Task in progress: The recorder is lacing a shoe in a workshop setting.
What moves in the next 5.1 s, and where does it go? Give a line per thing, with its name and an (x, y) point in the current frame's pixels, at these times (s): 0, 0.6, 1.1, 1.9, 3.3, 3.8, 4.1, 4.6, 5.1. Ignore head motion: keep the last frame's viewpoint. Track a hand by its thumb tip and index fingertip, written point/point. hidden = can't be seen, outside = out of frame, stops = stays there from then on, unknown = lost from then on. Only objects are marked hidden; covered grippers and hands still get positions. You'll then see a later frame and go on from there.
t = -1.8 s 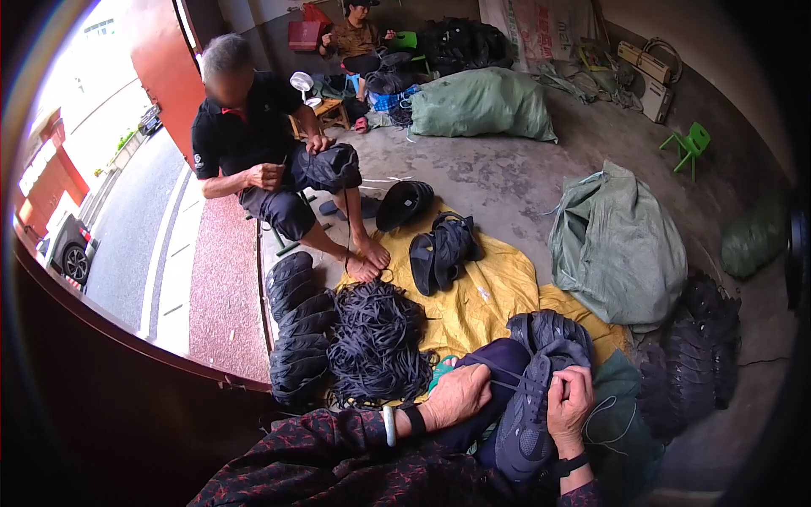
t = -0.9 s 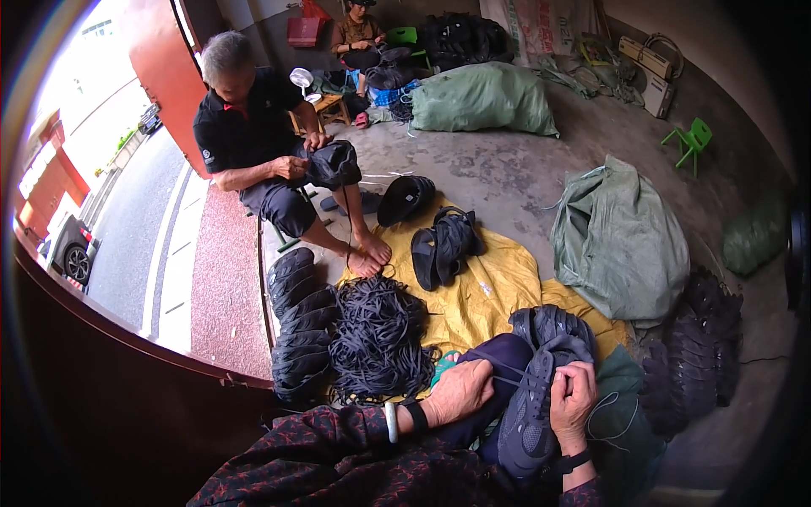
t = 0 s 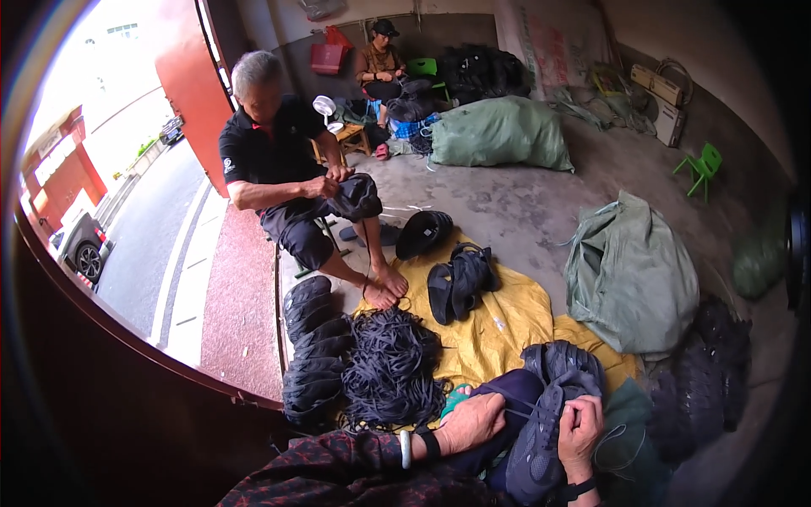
dark grey sneaker upper: (542, 439) (541, 438) (542, 440) (542, 440) (542, 439) (542, 438) (542, 438) (554, 435) (564, 436)
dark grey flat shoelace: (520, 408) (518, 408) (519, 408) (519, 408) (520, 407) (520, 407) (519, 407) (520, 400) (548, 421)
left hand: (501, 413)/(495, 406) (500, 413)/(495, 406) (499, 413)/(494, 407) (500, 412)/(495, 405) (500, 412)/(495, 406) (499, 412)/(495, 405) (499, 412)/(494, 405) (487, 407)/(483, 402) (525, 420)/(523, 414)

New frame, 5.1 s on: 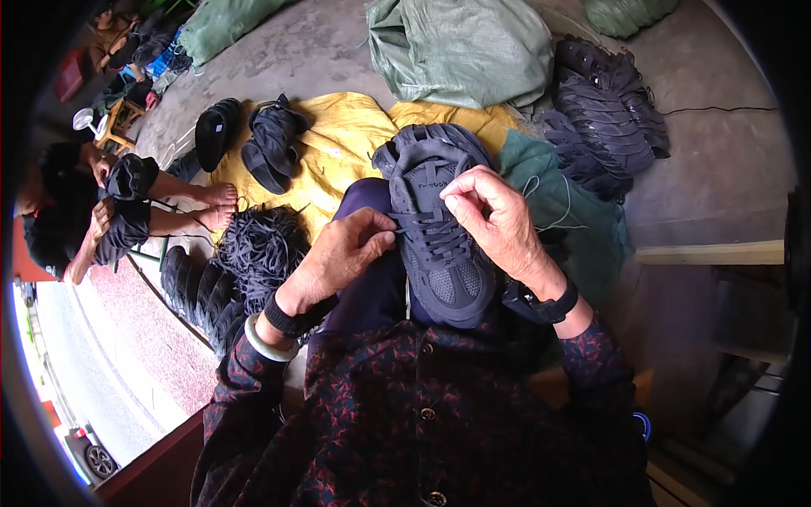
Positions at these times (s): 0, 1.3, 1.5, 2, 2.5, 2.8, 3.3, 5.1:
dark grey flat shoelace: (416, 223) (344, 225) (324, 231) (347, 230) (397, 227) (401, 225) (422, 216) (423, 231)
left hand: (390, 237)/(388, 230) (281, 220)/(282, 210) (303, 225)/(300, 212) (277, 248)/(269, 241) (288, 280)/(289, 268) (321, 268)/(318, 244) (412, 223)/(417, 212) (416, 237)/(407, 236)
right hand: (448, 199)/(449, 197) (360, 194)/(361, 184) (332, 215)/(321, 197) (401, 201)/(410, 200) (500, 181)/(504, 179) (469, 197)/(471, 194) (433, 215)/(437, 207) (436, 225)/(437, 222)

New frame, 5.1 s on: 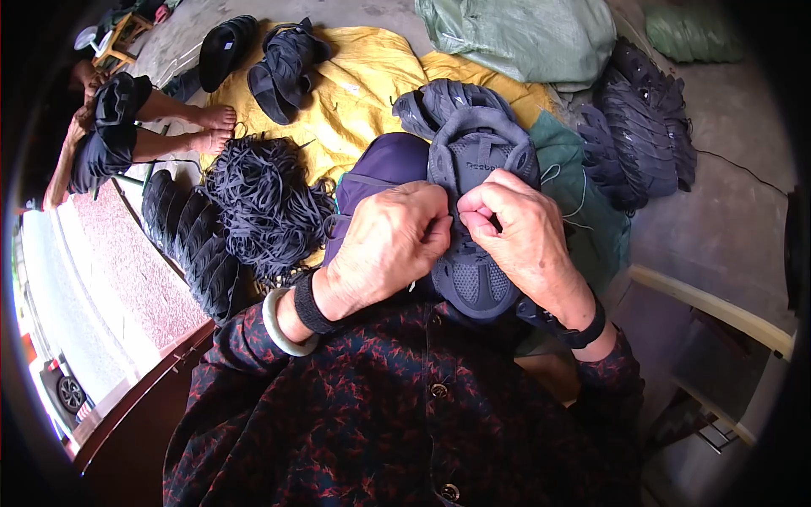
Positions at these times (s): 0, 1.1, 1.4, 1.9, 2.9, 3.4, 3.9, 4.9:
dark grey sneaker upper: (476, 215) (482, 214) (481, 218) (479, 216) (478, 211) (494, 219) (565, 349) (507, 265)
dark grey flat shoelace: (456, 218) (491, 203) (497, 196) (485, 203) (526, 211) (592, 198) (773, 273) (346, 207)
left hand: (446, 222)/(436, 219) (423, 211)/(420, 203) (420, 230)/(425, 221) (423, 229)/(423, 230) (436, 246)/(447, 211) (489, 186)/(497, 171) (743, 286)/(717, 263) (78, 207)/(90, 190)
right hand: (472, 215)/(476, 213) (621, 161)/(620, 157) (611, 143)/(591, 126) (575, 143)/(558, 121) (772, 182)/(767, 172) unknown

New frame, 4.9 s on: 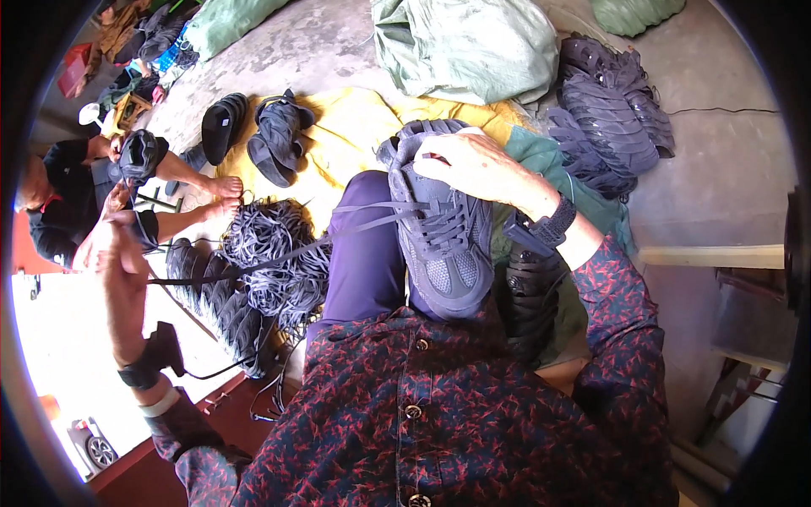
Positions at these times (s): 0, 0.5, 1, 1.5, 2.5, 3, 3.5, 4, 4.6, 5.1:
dark grey sneaker upper: (440, 228) (451, 212) (452, 204) (452, 207) (448, 211) (445, 215) stops
dark grey flat shoelace: (336, 237) (425, 204) (431, 208) (428, 218) (437, 221) (441, 217) (461, 203) (454, 207) (458, 203) (501, 205)
left hand: (115, 241)/(125, 230) (411, 207)/(409, 206) (419, 212)/(416, 203) (413, 218)/(412, 209) (424, 216)/(418, 212) (426, 219)/(421, 215) (425, 219)/(421, 214) (425, 220)/(421, 215) (424, 217)/(421, 214) (406, 226)/(411, 208)
right hand: (419, 167)/(424, 161) (423, 162)/(428, 162) (423, 161)/(425, 159) (431, 170)/(425, 164) (458, 193)/(461, 186) (458, 208)/(459, 200) (505, 184)/(489, 179) (469, 203)/(463, 195) (484, 185)/(481, 189) (707, 166)/(702, 161)

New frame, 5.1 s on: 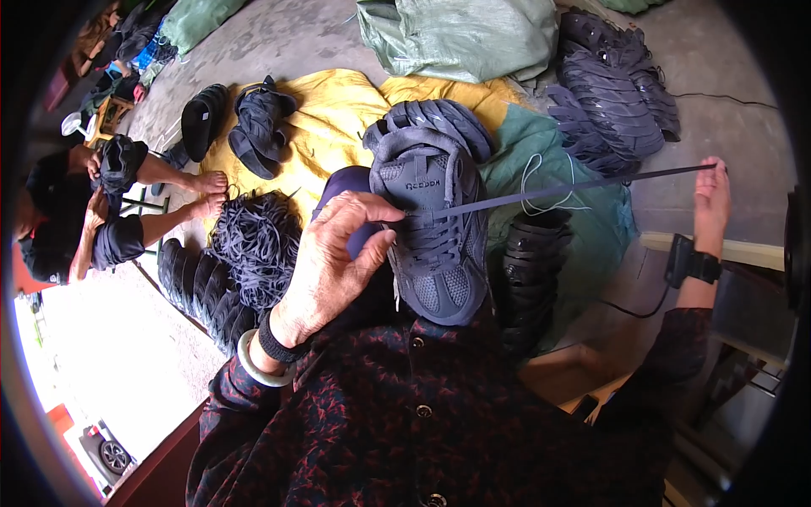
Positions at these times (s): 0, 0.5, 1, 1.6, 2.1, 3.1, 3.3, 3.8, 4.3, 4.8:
dark grey flat shoelace: (494, 203) (470, 202) (421, 217) (447, 204) (454, 207) (445, 210) (443, 210) (391, 204) (404, 213) (428, 209)
left hand: (388, 239)/(392, 220) (370, 232)/(363, 217) (315, 233)/(312, 223) (401, 206)/(413, 194) (422, 209)/(425, 194) (431, 217)/(433, 202) (428, 213)/(434, 199) (227, 207)/(225, 205) (262, 227)/(263, 216) (365, 221)/(363, 203)
right hand: (716, 162)/(711, 156) (679, 150)/(676, 143) (551, 156)/(545, 146) (472, 194)/(472, 192) (478, 208)/(479, 202) (463, 207)/(479, 209) (455, 204)/(477, 206) (463, 201)/(473, 208) (487, 204)/(493, 203) (501, 208)/(478, 167)

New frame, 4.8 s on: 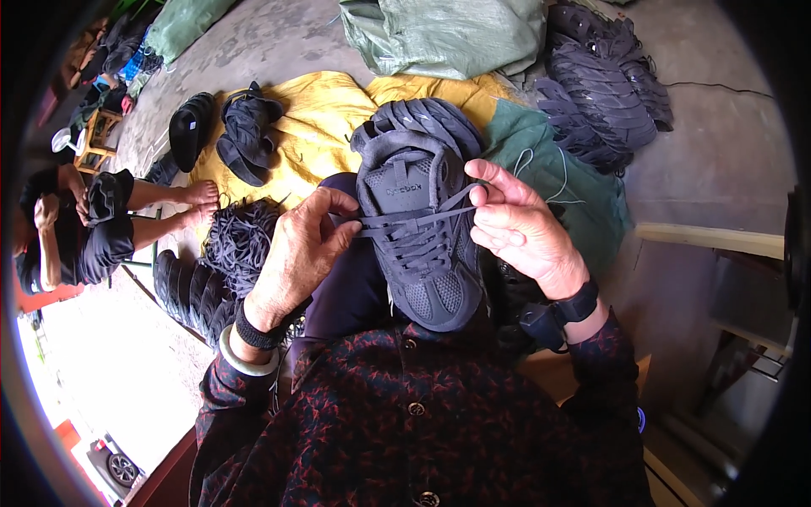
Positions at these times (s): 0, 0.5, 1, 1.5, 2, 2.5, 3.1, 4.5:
dark grey sneaker upper: (418, 231) (418, 231) (415, 230) (411, 230) (411, 253) (411, 253) (411, 253) (409, 232)
dark grey flat shoelace: (416, 217) (406, 220) (371, 219) (392, 219) (330, 259) (322, 246) (357, 238) (391, 230)
left hand: (352, 230)/(349, 212) (330, 235)/(324, 234) (264, 226)/(263, 222) (363, 235)/(357, 226) (320, 276)/(314, 275) (328, 302)/(313, 293) (285, 290)/(278, 287) (379, 239)/(381, 241)
right hand: (490, 214)/(465, 172) (456, 210)/(452, 185) (447, 220)/(440, 201) (433, 223)/(429, 212) (351, 231)/(320, 217) (338, 252)/(325, 242) (451, 190)/(458, 186) (409, 221)/(414, 219)

